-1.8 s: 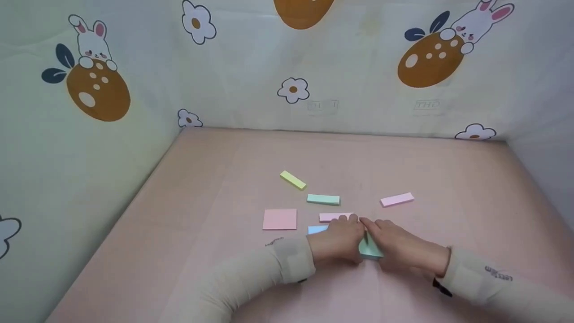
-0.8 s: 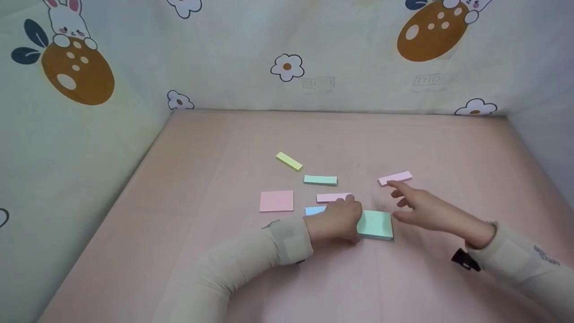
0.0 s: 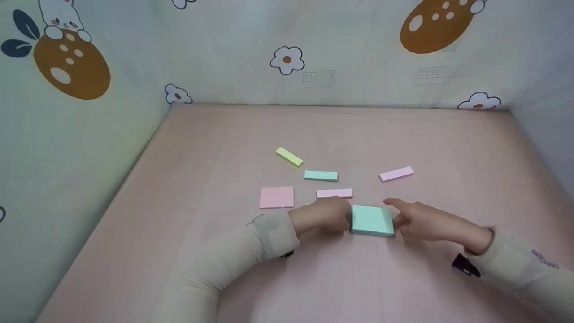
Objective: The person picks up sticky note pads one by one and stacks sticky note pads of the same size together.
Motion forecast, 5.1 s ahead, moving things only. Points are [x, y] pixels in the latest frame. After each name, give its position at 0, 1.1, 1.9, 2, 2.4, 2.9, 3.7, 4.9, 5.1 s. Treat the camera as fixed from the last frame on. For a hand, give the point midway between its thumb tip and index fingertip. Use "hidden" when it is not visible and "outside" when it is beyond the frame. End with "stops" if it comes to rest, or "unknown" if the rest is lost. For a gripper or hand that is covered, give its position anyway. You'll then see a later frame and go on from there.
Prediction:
narrow pink sticky note pad: [396, 174] [396, 174] [396, 174] [397, 174] [396, 174] [381, 171] [361, 177] hidden hidden
left hand: [342, 229] [341, 229] [315, 194] [315, 194] [314, 195] [317, 194] [319, 196] [319, 198] [328, 195]
right hand: [390, 220] [388, 220] [404, 177] [402, 176] [397, 177] [383, 175] [353, 181] [342, 198] [342, 196]

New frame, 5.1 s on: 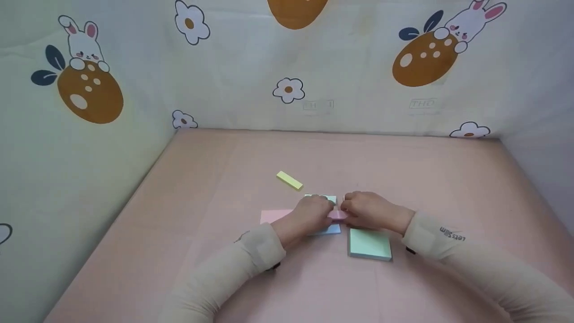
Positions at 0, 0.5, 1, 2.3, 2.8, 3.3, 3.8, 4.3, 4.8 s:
narrow pink sticky note pad: [337, 215] [343, 211] [350, 201] [357, 198] stops
left hand: [327, 218] [334, 216] [336, 206] stops
right hand: [341, 220] [346, 218] [354, 205] [354, 202] [367, 203] [367, 203] [368, 204] [366, 203] [371, 204]

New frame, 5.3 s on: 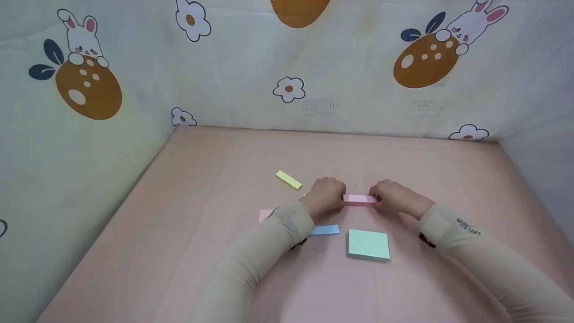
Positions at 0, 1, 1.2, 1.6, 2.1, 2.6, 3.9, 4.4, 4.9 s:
narrow green sticky note pad: hidden hidden [320, 199] [320, 199] [319, 199] [315, 187] [362, 197] stops
left hand: [340, 203] [332, 197] [322, 193] [307, 200] [302, 204] [301, 191] [346, 202] [338, 204] [340, 203]

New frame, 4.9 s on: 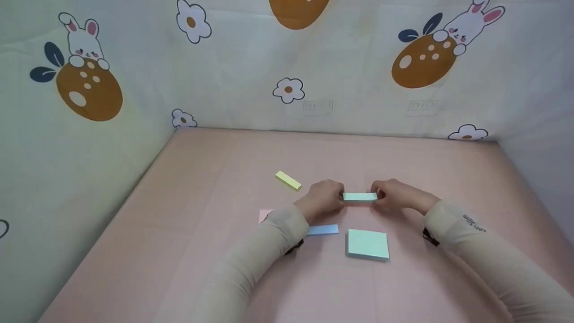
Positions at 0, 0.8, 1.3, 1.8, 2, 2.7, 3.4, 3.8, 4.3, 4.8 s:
narrow blue sticky note pad: [322, 230] [322, 230] [322, 230] [322, 230] [322, 230] [322, 231] [320, 218] [326, 201] [339, 186] [359, 190]
left hand: [340, 203] [335, 209] [334, 211] [325, 216] [323, 219] [306, 234] [304, 224] [312, 206] [324, 194] [341, 194]

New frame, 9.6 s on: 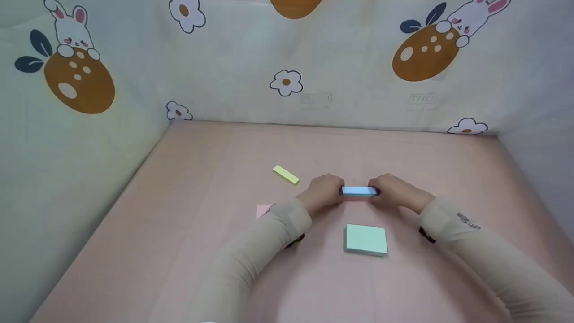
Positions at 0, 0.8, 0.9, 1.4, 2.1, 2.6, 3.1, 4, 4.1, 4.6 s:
left hand: [339, 198] [339, 196] [339, 196] [341, 193] [340, 194] [339, 194] [335, 198] [318, 189] [304, 186] [264, 217]

